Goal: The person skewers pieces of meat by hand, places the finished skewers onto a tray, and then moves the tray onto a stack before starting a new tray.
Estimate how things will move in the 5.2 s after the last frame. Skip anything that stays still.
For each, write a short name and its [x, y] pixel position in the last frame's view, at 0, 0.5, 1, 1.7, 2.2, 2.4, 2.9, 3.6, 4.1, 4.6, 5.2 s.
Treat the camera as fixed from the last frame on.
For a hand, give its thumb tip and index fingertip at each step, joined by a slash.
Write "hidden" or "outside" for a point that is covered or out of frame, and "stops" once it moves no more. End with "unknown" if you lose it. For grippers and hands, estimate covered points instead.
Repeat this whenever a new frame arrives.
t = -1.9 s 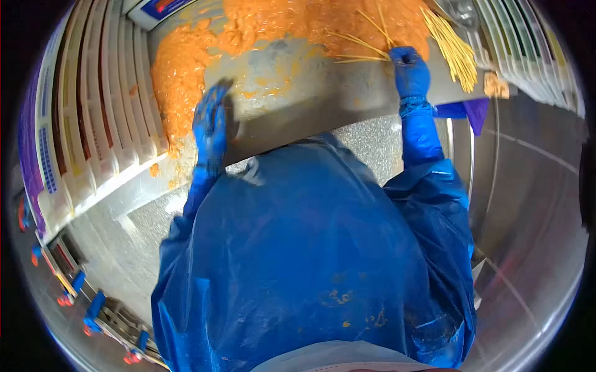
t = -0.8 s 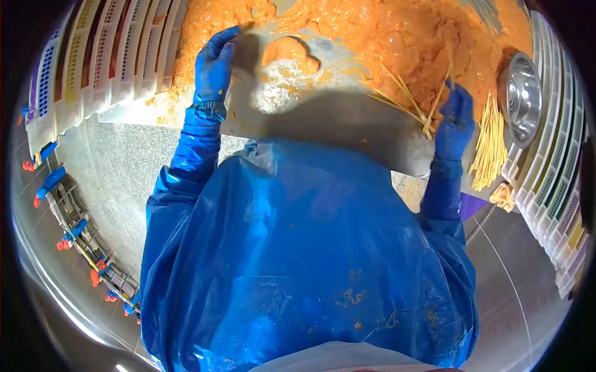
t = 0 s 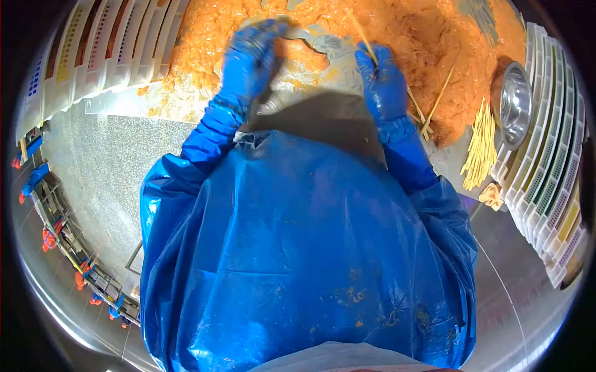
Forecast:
strip of marinated meat: [302, 54] [310, 74] [317, 78] [315, 82] [316, 84] [318, 86] [317, 83] [308, 81] stops
bamboo skewer: [362, 37] [354, 66] [320, 54] [314, 54] [353, 100] [342, 102] [334, 96] [326, 92] stops
left hand: [279, 47]/[287, 27] [292, 84]/[300, 54] [304, 83]/[316, 70] [299, 87]/[309, 75] [301, 90]/[308, 80] [306, 89]/[313, 82] [305, 88]/[314, 79] [289, 78]/[301, 68] [293, 83]/[302, 67] [293, 84]/[307, 65] [290, 78]/[300, 67]
right hand: [362, 57]/[363, 44] [377, 98]/[372, 79] [353, 86]/[337, 63] [346, 79]/[331, 60] [384, 133]/[374, 114] [372, 133]/[362, 116] [364, 121]/[350, 104] [355, 117]/[342, 97] [355, 117]/[338, 96] [343, 109]/[329, 90] [338, 101]/[337, 98]

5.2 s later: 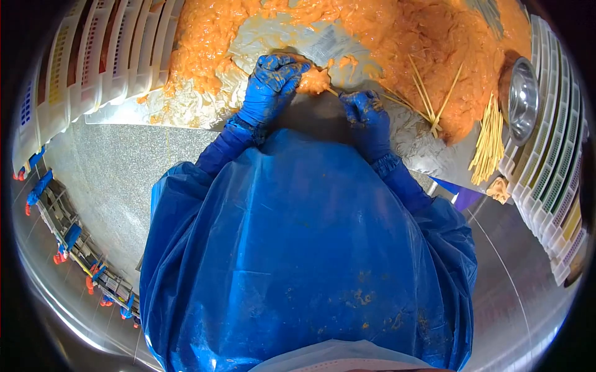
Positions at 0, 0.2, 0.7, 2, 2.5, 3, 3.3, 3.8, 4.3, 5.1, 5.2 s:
strip of marinated meat: [313, 80] [313, 80] [302, 72] [300, 52] hidden hidden hidden hidden hidden [309, 100] [320, 104]
bamboo skewer: [332, 91] [330, 90] [336, 90] [331, 90] outside hidden hidden hidden hidden hidden [258, 87]
bamboo skewer: [448, 97] [448, 97] [448, 97] [448, 97] [451, 90] [455, 84] [453, 83] [481, 94] [358, 66] [357, 77] [325, 79]
left hand: [296, 80]/[306, 68] [296, 80]/[306, 67] [274, 69]/[277, 47] [302, 120]/[308, 104] unknown
right hand: [346, 102]/[345, 99] [341, 97]/[340, 95] [342, 95]/[343, 88] [340, 104]/[329, 98] outside [449, 103]/[450, 106] [442, 102]/[448, 106] [473, 120]/[473, 112] [378, 97]/[377, 82] [381, 100]/[378, 86] [358, 102]/[347, 90]

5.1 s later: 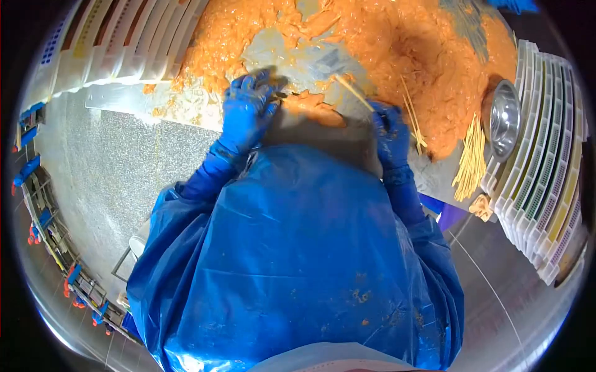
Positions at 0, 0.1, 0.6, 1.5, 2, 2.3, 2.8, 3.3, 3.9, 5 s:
strip of marinated meat: [312, 108] [320, 113] [324, 118] [321, 116] [321, 116] [321, 116] [311, 116] hidden hidden hidden
bamboo skewer: hidden [266, 92] [269, 97] [275, 96] [275, 96] [276, 104] [279, 116] hidden hidden hidden
bamboo skewer: [354, 93] [326, 94] [309, 99] [350, 78] [375, 68] [375, 92] [363, 92] [359, 87] [367, 87] [365, 86]
left hand: [279, 103]/[286, 90] [298, 120]/[305, 106] [301, 122]/[312, 109] [322, 113]/[314, 108] [254, 120]/[256, 105] [280, 108]/[286, 88] [271, 122]/[271, 115] unknown
right hand: [375, 114]/[373, 101] [354, 114]/[345, 103] [346, 117]/[332, 103] [360, 84]/[347, 72] [393, 92]/[388, 78] [390, 119]/[386, 108] [372, 121]/[374, 111] [368, 115]/[370, 103] stops

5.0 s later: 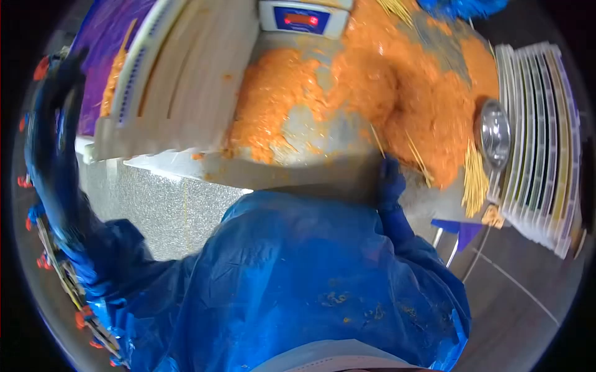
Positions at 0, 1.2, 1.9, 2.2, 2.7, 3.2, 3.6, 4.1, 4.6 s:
bamboo skewer: [378, 141] [360, 148] [377, 156] [341, 135] [356, 169] [384, 157] [386, 168] [378, 170] [378, 170]
strip of marinated meat: hidden [347, 158] [348, 156] [337, 154] [348, 150] [362, 160] [363, 159] [358, 155] [359, 155]
left hand: [74, 91]/[77, 63] [326, 151]/[335, 141] [330, 160]/[340, 148] [324, 155]/[326, 142] [327, 163]/[335, 155] [355, 171]/[363, 146] [354, 173]/[358, 150] [352, 161]/[355, 155] [354, 162]/[359, 154]
right hand: [383, 163]/[386, 157] [381, 167]/[375, 155] [395, 173]/[389, 163] [348, 155]/[354, 140] [378, 164]/[372, 155] [401, 178]/[399, 167] [405, 186]/[405, 175] [394, 186]/[392, 177] [398, 188]/[396, 178]

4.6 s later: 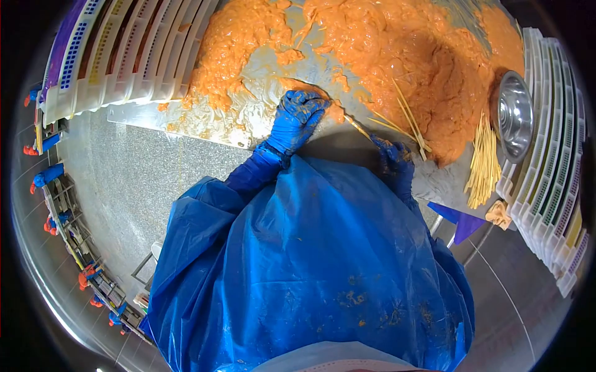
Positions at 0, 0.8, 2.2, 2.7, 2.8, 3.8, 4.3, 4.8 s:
bamboo skewer: [358, 127] [349, 125] [350, 116] [347, 116] [347, 117] [343, 112] [339, 108] [347, 112]
strip of marinated meat: [329, 105] [326, 104] [328, 103] [328, 103] [327, 104] [320, 98] [318, 97] [316, 93]
left hand: [322, 113]/[327, 102] [325, 115]/[329, 104] [321, 104]/[324, 92] [323, 108]/[326, 92] [323, 108]/[326, 92] [309, 96]/[311, 81] [305, 92]/[310, 84] [308, 89]/[300, 57]
right hand: [381, 153]/[379, 140] [373, 150]/[368, 135] [370, 136]/[365, 124] [371, 142]/[363, 125] [371, 143]/[362, 126] [350, 115]/[343, 105] [347, 113]/[346, 111] [348, 116]/[349, 109]

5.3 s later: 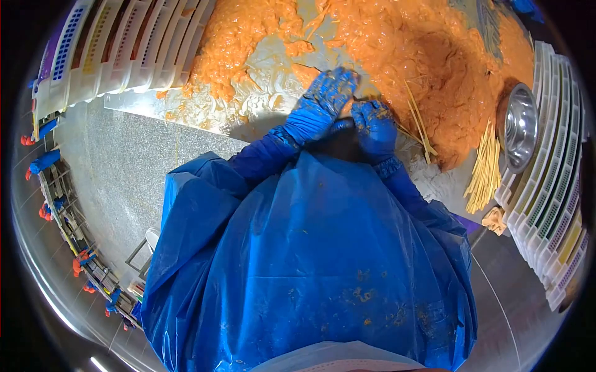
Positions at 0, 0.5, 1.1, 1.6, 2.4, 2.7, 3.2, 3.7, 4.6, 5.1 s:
bamboo skewer: [352, 111] [349, 111] hidden hidden outside hidden hidden hidden hidden hidden
bamboo skewer: hidden hidden hidden hidden [445, 111] [425, 103] [369, 102] [362, 129] [358, 120] [354, 116]
strip of marinated meat: hidden hidden hidden hidden hidden [362, 17] [328, 91] [339, 103] [337, 99] [337, 96]
left hand: [352, 122]/[354, 78] [278, 86]/[263, 56] [324, 47]/[328, 17] [340, 16]/outside outside [344, 25]/[360, 13] [305, 100]/[317, 90] [329, 108]/[338, 99] [332, 102]/[340, 88] [323, 99]/[332, 86]
right hand: [355, 114]/[356, 107] [353, 116]/[352, 111] outside [436, 128]/[434, 126] [446, 137]/[448, 137] [430, 131]/[434, 129] [383, 134]/[381, 120] [389, 161]/[380, 143] [382, 145]/[372, 128] [373, 145]/[367, 124]

